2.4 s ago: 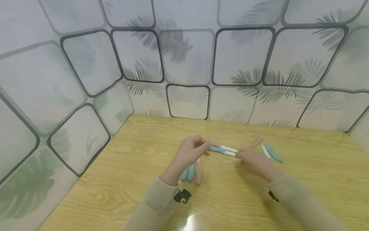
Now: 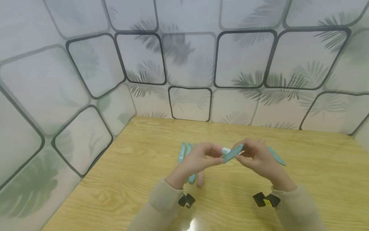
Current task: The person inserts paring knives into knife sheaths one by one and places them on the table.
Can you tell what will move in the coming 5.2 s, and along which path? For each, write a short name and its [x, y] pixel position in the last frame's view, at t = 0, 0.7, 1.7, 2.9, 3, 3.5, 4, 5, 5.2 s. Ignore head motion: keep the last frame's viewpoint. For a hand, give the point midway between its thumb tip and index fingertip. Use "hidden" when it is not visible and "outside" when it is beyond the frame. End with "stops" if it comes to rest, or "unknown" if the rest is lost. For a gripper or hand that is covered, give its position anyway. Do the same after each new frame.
blue knife sheath: [233, 153] [229, 155] [216, 141] [210, 139] [210, 139] [208, 141] [206, 140] [192, 130] [191, 130]
blue-handled paring knife: [268, 158] [268, 158] [268, 158] [268, 158] [268, 165] [267, 166] [256, 158] [225, 146] [220, 151]
left hand: [224, 157] [227, 163] [217, 144] [215, 142] [215, 143] [215, 144] [214, 143] [195, 129] [195, 128]
right hand: [234, 153] [231, 155] [234, 147] [270, 166] [271, 170] [276, 173] [272, 168] [240, 162] [237, 165]

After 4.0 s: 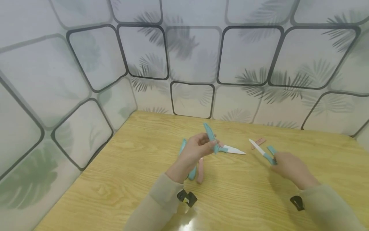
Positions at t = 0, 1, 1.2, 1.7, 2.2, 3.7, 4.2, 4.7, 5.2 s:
blue knife sheath: [211, 137] [196, 128] [195, 127] [200, 127] [203, 129] [215, 138] [222, 147] [222, 158] [221, 155]
blue-handled paring knife: [268, 157] [240, 149] [237, 153] [236, 156] [236, 156] [236, 155] [236, 160] [233, 166] [225, 168]
left hand: [217, 140] [198, 126] [198, 125] [203, 127] [207, 130] [221, 140] [205, 133] [209, 136] [211, 137]
right hand: [274, 167] [243, 160] [240, 163] [240, 165] [239, 165] [239, 162] [240, 169] [238, 175] [224, 177]

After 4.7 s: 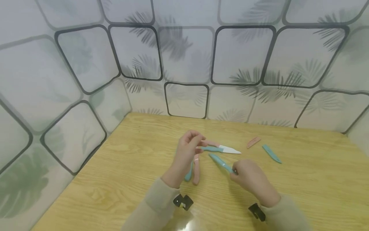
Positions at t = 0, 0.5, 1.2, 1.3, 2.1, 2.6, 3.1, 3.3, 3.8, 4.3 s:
blue knife sheath: [217, 159] [216, 156] [208, 157] stops
blue-handled paring knife: [227, 167] [219, 169] [208, 175] stops
blue knife sheath: [272, 154] [272, 154] [272, 154] [272, 154] [272, 154] [272, 154] [269, 151] [270, 151] [269, 150] [257, 142]
right hand: [233, 175] [219, 177] [203, 179] [202, 178] [206, 165] [242, 155] [271, 157] [273, 159] [270, 155] [261, 150]

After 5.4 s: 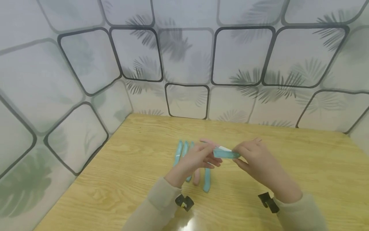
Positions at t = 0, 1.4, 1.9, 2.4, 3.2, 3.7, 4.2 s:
blue knife sheath: [227, 154] [191, 127] [189, 126] [187, 127] [191, 129] [193, 129] [193, 131]
blue-handled paring knife: [221, 152] [221, 152] [221, 152] [208, 147] [229, 138] [246, 151] [227, 160]
left hand: [218, 150] [191, 128] [190, 127] [190, 127] [194, 128] stops
right hand: [233, 156] [233, 146] [219, 147] [210, 146] [230, 143] [245, 150] [233, 167]

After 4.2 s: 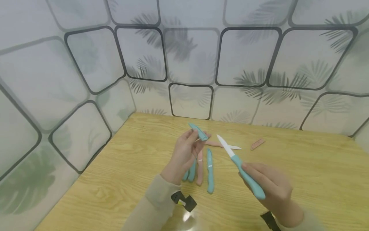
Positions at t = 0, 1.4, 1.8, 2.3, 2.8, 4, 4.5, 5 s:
blue knife sheath: [199, 132] [211, 139] [215, 143] [218, 145] [230, 156] [224, 160] stops
blue-handled paring knife: [237, 161] [230, 163] [231, 162] [232, 162] [238, 166] [223, 173] stops
left hand: [200, 130] [214, 138] [219, 143] [221, 146] [215, 144] [218, 150] stops
right hand: [240, 169] [235, 172] [235, 170] [237, 168] [233, 165] [223, 181] [222, 183] [221, 185]

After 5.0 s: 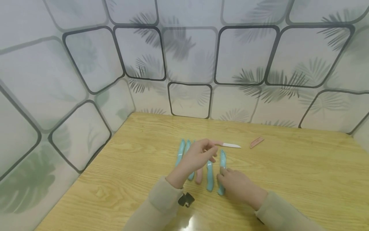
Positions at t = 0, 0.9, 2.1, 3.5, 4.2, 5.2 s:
pink knife sheath: [257, 142] hidden hidden [228, 156] [224, 161] [188, 123]
left hand: [217, 150] [215, 147] [214, 146] [225, 157] [227, 159] [188, 121]
right hand: [220, 183] [253, 150] [256, 152] [230, 146] [226, 149] [234, 145]

